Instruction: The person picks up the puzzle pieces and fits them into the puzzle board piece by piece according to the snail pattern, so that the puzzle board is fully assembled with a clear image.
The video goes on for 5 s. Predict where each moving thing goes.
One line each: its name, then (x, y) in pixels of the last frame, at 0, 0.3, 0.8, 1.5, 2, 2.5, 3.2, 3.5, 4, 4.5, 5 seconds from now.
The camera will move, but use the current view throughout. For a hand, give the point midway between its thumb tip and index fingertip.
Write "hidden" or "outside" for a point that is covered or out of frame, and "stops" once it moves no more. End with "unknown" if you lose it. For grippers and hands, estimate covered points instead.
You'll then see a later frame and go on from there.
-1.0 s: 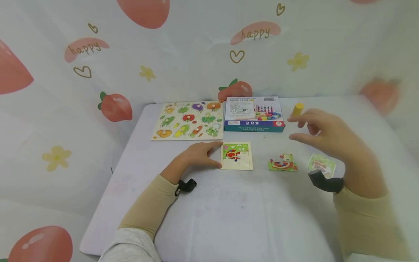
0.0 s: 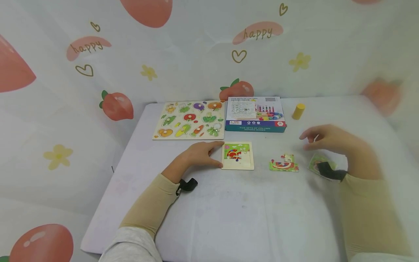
pale green edge puzzle piece with red tab: (289, 158) (289, 158) (288, 157) (289, 155) (295, 146) (303, 134) (307, 123) (290, 130) (270, 136) (253, 145) (246, 153)
right hand: (302, 144) (295, 153) (288, 160) (289, 160) (296, 149) (306, 136) (312, 127) (294, 133) (272, 139) (254, 149) (246, 158)

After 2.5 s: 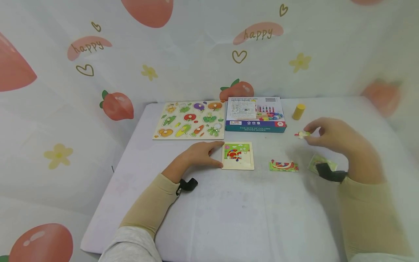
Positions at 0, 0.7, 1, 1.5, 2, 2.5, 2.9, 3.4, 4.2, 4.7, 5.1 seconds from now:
pale green edge puzzle piece with red tab: (303, 134) (307, 123) (290, 130) (270, 136) (253, 145) (246, 153) stops
right hand: (306, 137) (312, 127) (294, 133) (272, 139) (254, 149) (246, 158) (245, 160) stops

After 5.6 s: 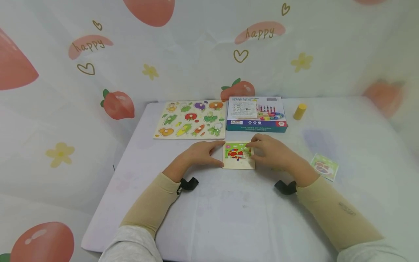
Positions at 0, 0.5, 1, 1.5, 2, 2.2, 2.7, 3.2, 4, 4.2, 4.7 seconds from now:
green corner puzzle piece with red arc: (275, 167) (275, 167) (275, 167) (275, 165) (272, 165) (271, 163) (272, 156) (268, 156) (265, 163) (266, 162) (269, 157)
right hand: (247, 154) (257, 151) (267, 159) (273, 167) (272, 168) (271, 166) (274, 160) (269, 161) (265, 165) (265, 165) (269, 160)

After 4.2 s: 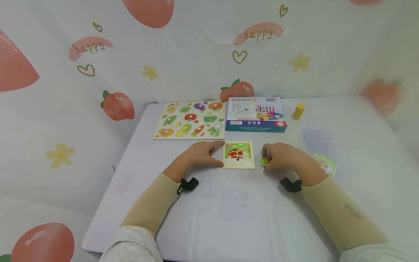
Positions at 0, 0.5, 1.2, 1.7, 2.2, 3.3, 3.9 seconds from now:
green corner puzzle piece with red arc: (265, 162) (269, 156) (289, 137) (288, 129) (276, 129) (233, 148) (231, 155)
right hand: (264, 164) (269, 159) (288, 141) (289, 132) (275, 132) (229, 148) (226, 156)

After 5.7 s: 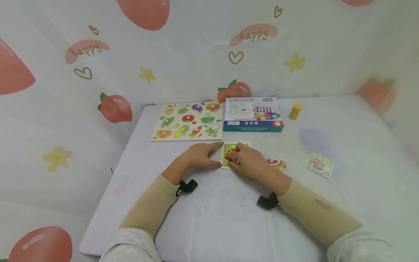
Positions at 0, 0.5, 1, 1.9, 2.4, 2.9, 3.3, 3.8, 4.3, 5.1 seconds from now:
red and purple striped edge puzzle piece: (273, 162) (273, 162) (273, 162) (273, 162) (273, 162) (273, 162) (269, 163) (270, 160) (276, 154) (286, 138)
right hand: (225, 163) (226, 156) (233, 151) (258, 144) (268, 149) (269, 162) (268, 167) (271, 166) (274, 163) (284, 142)

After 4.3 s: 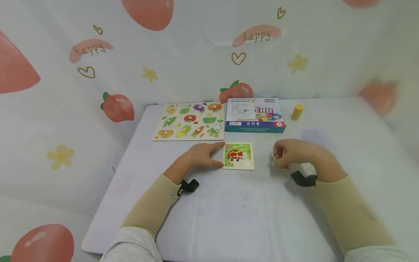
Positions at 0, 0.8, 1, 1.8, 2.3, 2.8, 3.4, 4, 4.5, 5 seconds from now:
red and purple striped edge puzzle piece: (278, 155) (288, 139) (285, 136) (255, 141) (240, 153) (237, 160) stops
right hand: (276, 163) (286, 143) (284, 141) (251, 144) (235, 155) (232, 163) (233, 166) (234, 165) (237, 157) (247, 150)

